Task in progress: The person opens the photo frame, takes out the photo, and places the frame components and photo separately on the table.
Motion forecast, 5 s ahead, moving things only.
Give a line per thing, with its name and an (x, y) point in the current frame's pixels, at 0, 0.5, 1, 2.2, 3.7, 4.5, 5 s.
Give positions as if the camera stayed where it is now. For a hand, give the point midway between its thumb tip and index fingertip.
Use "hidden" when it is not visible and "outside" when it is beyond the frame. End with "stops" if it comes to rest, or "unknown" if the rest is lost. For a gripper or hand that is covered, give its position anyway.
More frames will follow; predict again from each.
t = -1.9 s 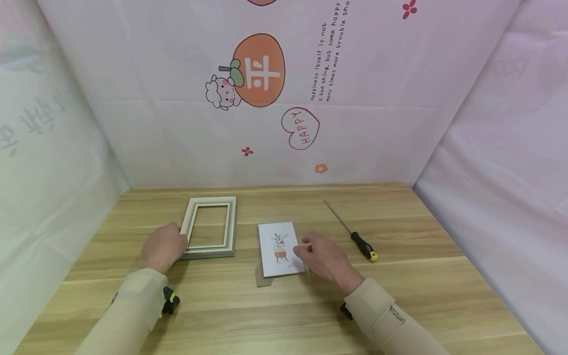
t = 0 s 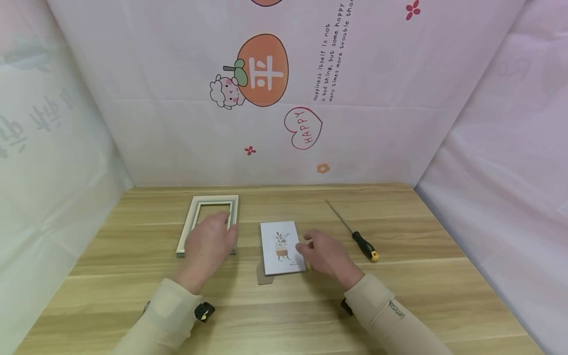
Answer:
left hand: (238, 220) (256, 238) (263, 250) (265, 250) (271, 248) stops

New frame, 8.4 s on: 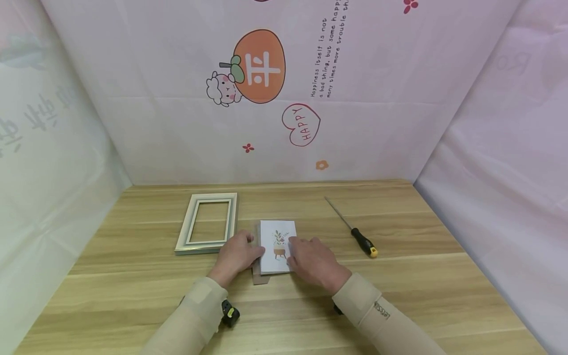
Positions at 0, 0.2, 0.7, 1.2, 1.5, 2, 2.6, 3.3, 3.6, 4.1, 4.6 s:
white photo with plant print: (280, 247) (281, 246) (280, 246) (281, 246) (280, 246) (280, 246) (281, 245) (283, 245) (285, 244) (289, 243) (292, 244)
right hand: (296, 251) (296, 252) (299, 243) (302, 233) (302, 233) (303, 234) (301, 237) (302, 240) (304, 240) (309, 241) (312, 240)

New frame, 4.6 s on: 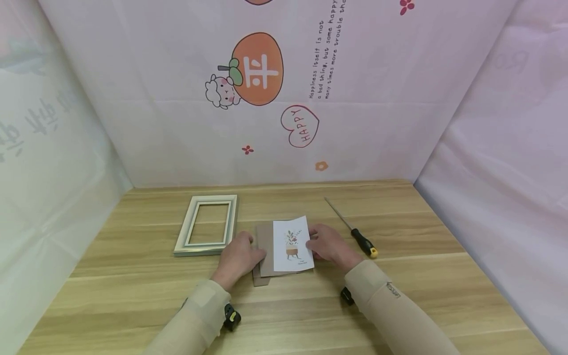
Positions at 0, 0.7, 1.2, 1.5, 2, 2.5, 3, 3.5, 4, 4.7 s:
white photo with plant print: (292, 245) (295, 245) (299, 244) (302, 243) (306, 243) (310, 240) (313, 239) (318, 233) (306, 235) (288, 242)
right hand: (312, 241) (315, 240) (318, 238) (321, 238) (325, 236) (329, 234) (332, 231) (338, 228) (326, 228) (306, 235)

